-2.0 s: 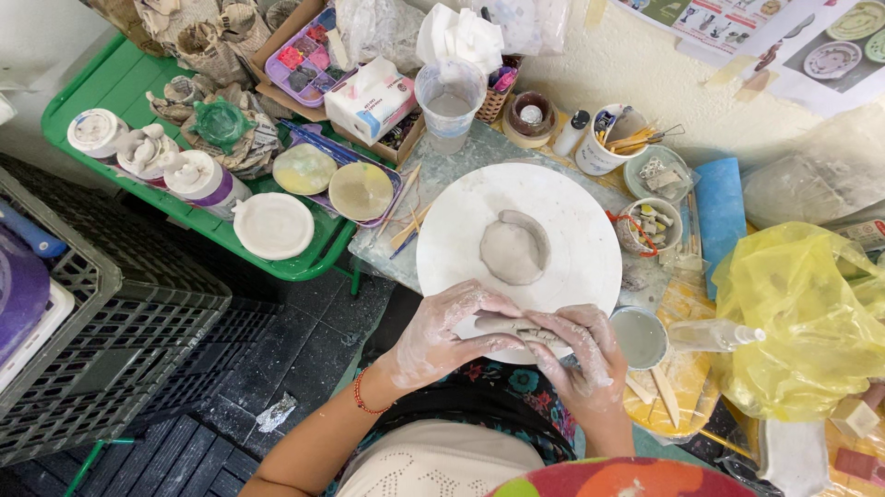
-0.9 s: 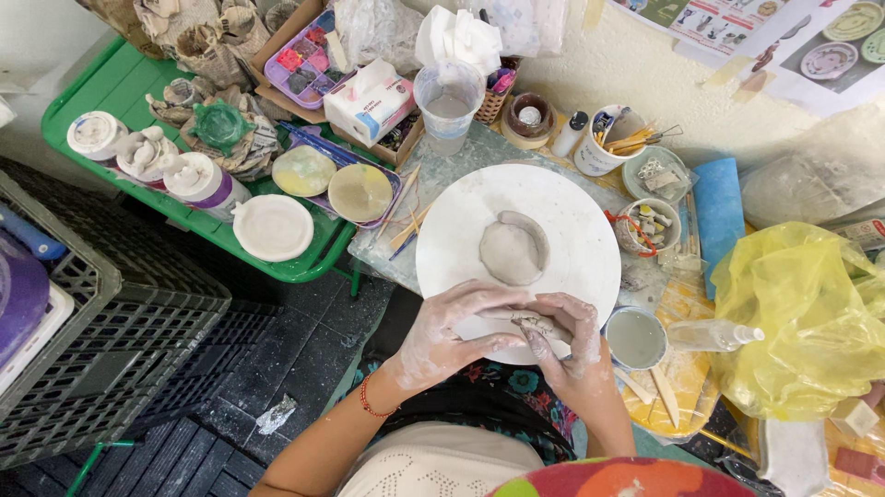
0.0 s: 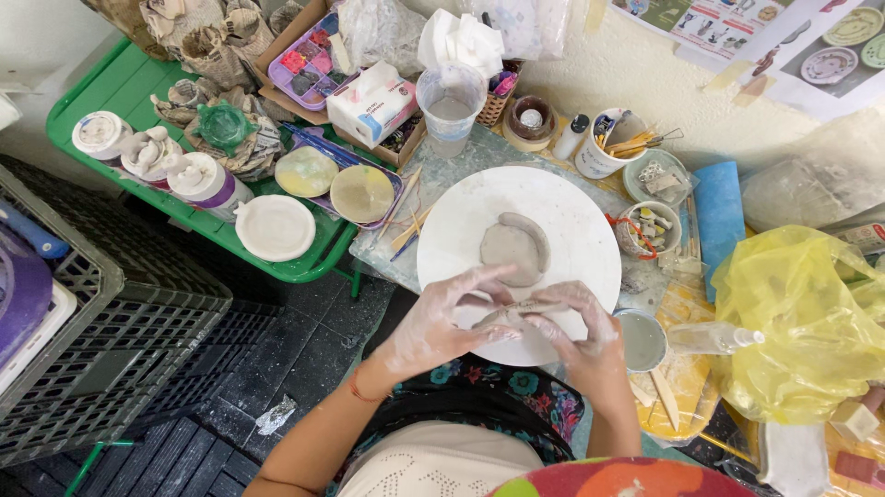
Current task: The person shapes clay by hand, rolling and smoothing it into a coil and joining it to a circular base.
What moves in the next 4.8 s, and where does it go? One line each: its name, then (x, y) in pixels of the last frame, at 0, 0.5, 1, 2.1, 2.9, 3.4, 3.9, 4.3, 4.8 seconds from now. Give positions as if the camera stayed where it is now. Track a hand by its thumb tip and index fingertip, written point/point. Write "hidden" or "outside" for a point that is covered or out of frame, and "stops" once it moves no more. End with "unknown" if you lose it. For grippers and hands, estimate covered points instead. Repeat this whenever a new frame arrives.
gray clay coil: (517, 311) (519, 308) (536, 336) (510, 339) (519, 336) (521, 335) (521, 335) (516, 337) (515, 339)
left hand: (509, 331)/(517, 276) (503, 323)/(511, 307) (512, 337)/(528, 334) (518, 355)/(525, 346) (515, 344)/(527, 334) (509, 335)/(520, 332) (517, 332)/(525, 330) (520, 352)/(527, 335) (521, 352)/(533, 344)
right hand: (533, 321)/(545, 295) (525, 330)/(533, 289) (529, 346)/(531, 322) (531, 372)/(509, 333) (541, 353)/(524, 323) (535, 349)/(528, 319) (529, 350)/(529, 320) (538, 354)/(531, 325) (527, 357)/(522, 324)

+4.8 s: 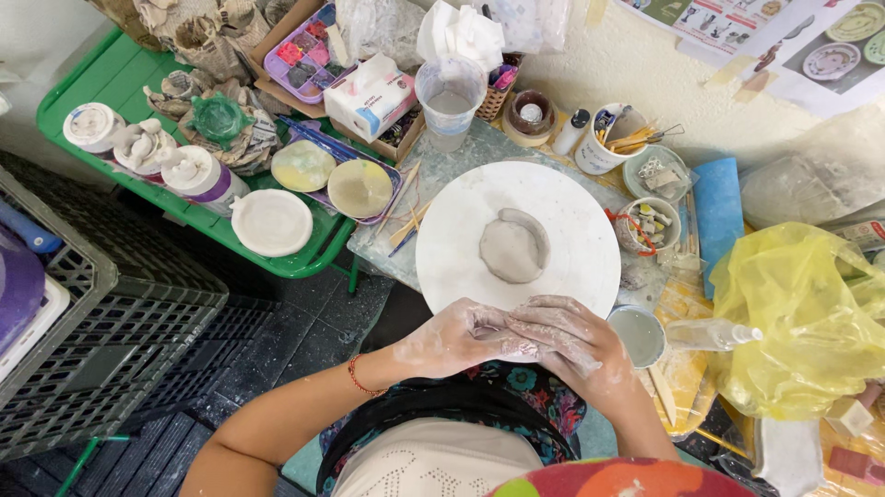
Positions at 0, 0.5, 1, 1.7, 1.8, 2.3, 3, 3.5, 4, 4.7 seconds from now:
gray clay coil: (512, 334) (501, 337) (501, 340) (480, 269) (479, 283) (485, 315) (493, 278) (486, 243) (487, 243) (492, 251)
left hand: (518, 347)/(529, 338) (503, 321)/(526, 338) (508, 338)/(522, 351) (479, 291)/(488, 270) (483, 303)/(487, 283) (474, 326)/(480, 305) (468, 279)/(477, 260) (469, 226)/(480, 216) (507, 217)/(505, 188) (511, 215)/(513, 179)
right hand: (524, 352)/(519, 320) (521, 349)/(515, 321) (518, 357)/(511, 327) (484, 325)/(520, 276) (500, 318)/(520, 284) (508, 334)/(510, 313) (515, 300)/(524, 284) (495, 284)/(504, 261) (475, 262)/(503, 236) (470, 274)/(503, 232)

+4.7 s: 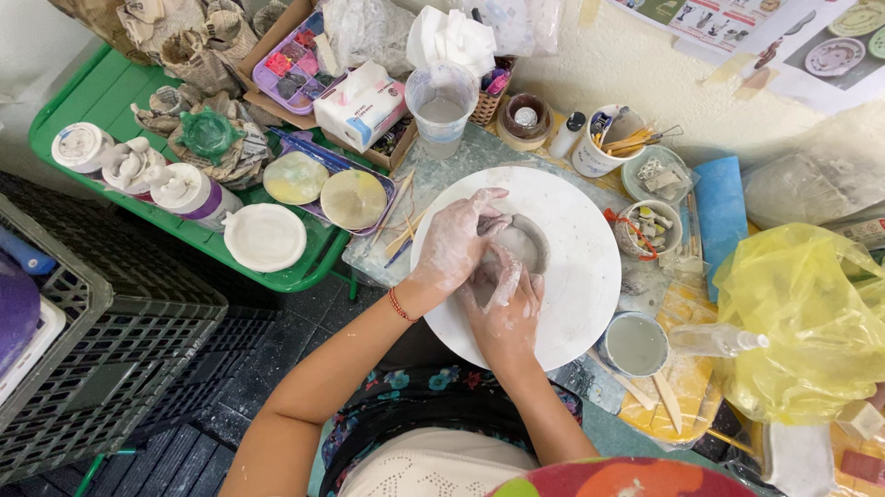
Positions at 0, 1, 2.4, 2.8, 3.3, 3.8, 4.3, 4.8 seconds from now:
round clay base: (516, 247) (516, 247) (516, 247) (516, 247) (522, 260) (522, 270) (524, 272) (510, 257)
left hand: (503, 225)/(504, 189) (502, 223)/(505, 183) (492, 293)/(506, 267) (519, 286)/(511, 215) (503, 281)/(498, 222) (471, 274)/(465, 235) (478, 289)/(473, 245) (468, 330)/(460, 273)
right hand: (464, 286)/(496, 244) (480, 280)/(497, 281) (645, 340)/(667, 331) (693, 345)/(706, 351) (613, 333)/(626, 324) (558, 330)/(583, 302) (509, 339)/(581, 264) (502, 371)/(592, 279)

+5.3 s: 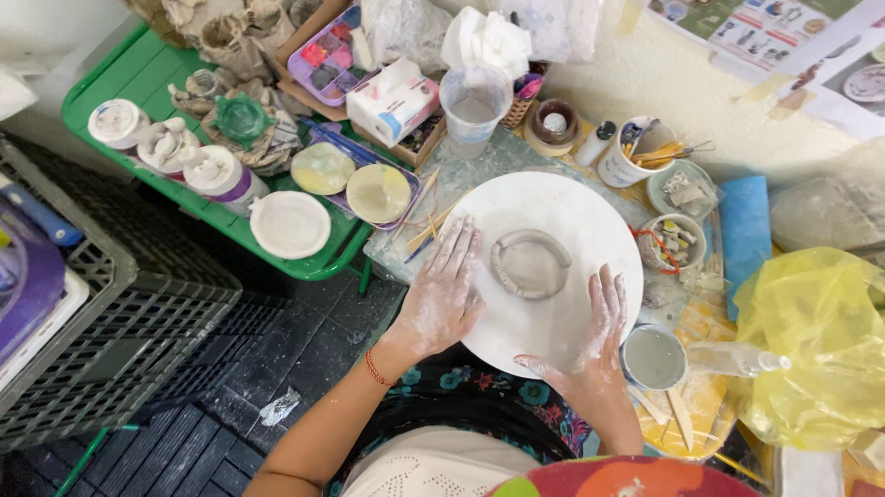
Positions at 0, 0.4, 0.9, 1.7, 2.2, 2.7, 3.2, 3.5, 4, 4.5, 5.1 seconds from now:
gray clay lump: (660, 294) (660, 294) (660, 294) (660, 294) (723, 333) (696, 347) (714, 355) (712, 357) (729, 357) (695, 362) (679, 361)
left hand: (480, 303)/(470, 237) (475, 292)/(472, 231) (474, 278)/(474, 230) (507, 283)/(526, 258) (641, 321)/(643, 281) (708, 348)/(686, 343) (731, 344)/(720, 342) (727, 343)/(706, 348) (708, 322)/(701, 304) (695, 331)/(714, 301) (684, 336)/(694, 312)
right hand: (516, 363)/(596, 283) (510, 341)/(567, 278) (506, 333)/(571, 282) (674, 299)/(686, 285) (682, 322)/(696, 312) (694, 358)/(697, 343) (713, 357)/(706, 348) (714, 361)/(706, 351) (742, 358)/(741, 343) (673, 373)/(691, 361) (667, 369)/(673, 364)

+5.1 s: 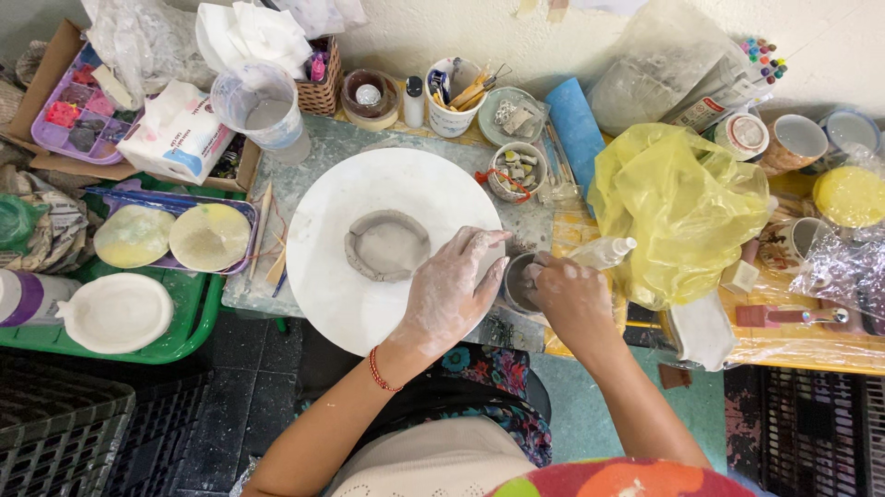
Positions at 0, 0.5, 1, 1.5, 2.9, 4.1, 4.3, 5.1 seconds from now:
gray clay lump: (535, 277) (533, 277) (540, 281) (559, 275) (552, 287) (550, 284) (554, 291) (561, 277)
left hand: (505, 263)/(505, 237) (504, 269)/(509, 246) (507, 273)/(513, 251) (547, 289)/(556, 264) (539, 273)/(539, 260) (543, 298)/(554, 273) (540, 302)/(552, 276) (524, 282)/(534, 259)
right hand: (530, 289)/(533, 282) (541, 289)/(538, 282) (536, 294)/(538, 270) (572, 286)/(569, 256) (569, 281)/(553, 292) (558, 277)/(550, 281) (575, 280)/(552, 282) (573, 270)/(564, 271)

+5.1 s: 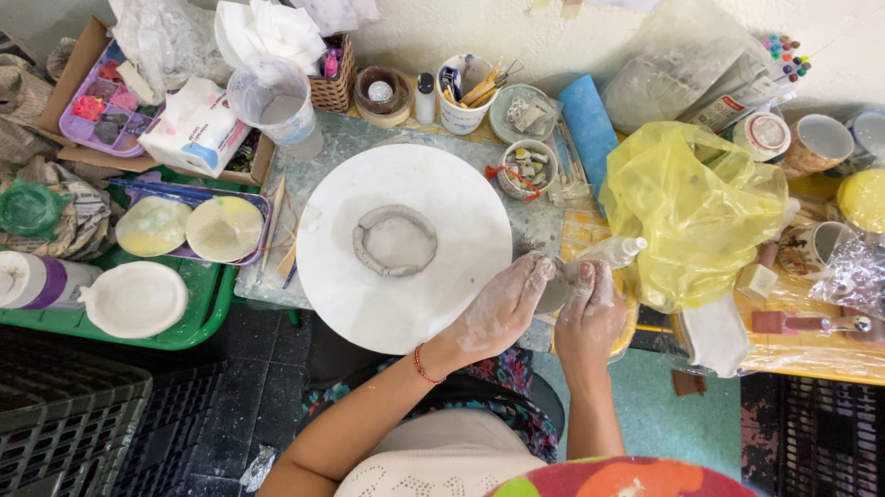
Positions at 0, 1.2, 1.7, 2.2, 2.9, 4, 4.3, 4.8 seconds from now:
gray clay lump: (575, 277) (540, 295) (546, 292) (552, 291) (554, 282) (558, 291) (551, 282) (552, 285)
left hand: (538, 282)/(548, 259) (536, 295)/(538, 283) (543, 283)/(543, 288) (544, 281)/(548, 277) (536, 269)/(548, 278) (545, 294)/(550, 276) (528, 268)/(554, 276) (533, 293)/(548, 270)
right hand: (587, 271)/(578, 272) (541, 294)/(532, 281) (542, 294)/(527, 303) (555, 290)/(536, 287) (549, 292)/(561, 276) (569, 289)/(566, 282) (570, 283)/(587, 276) (575, 303)/(584, 297)

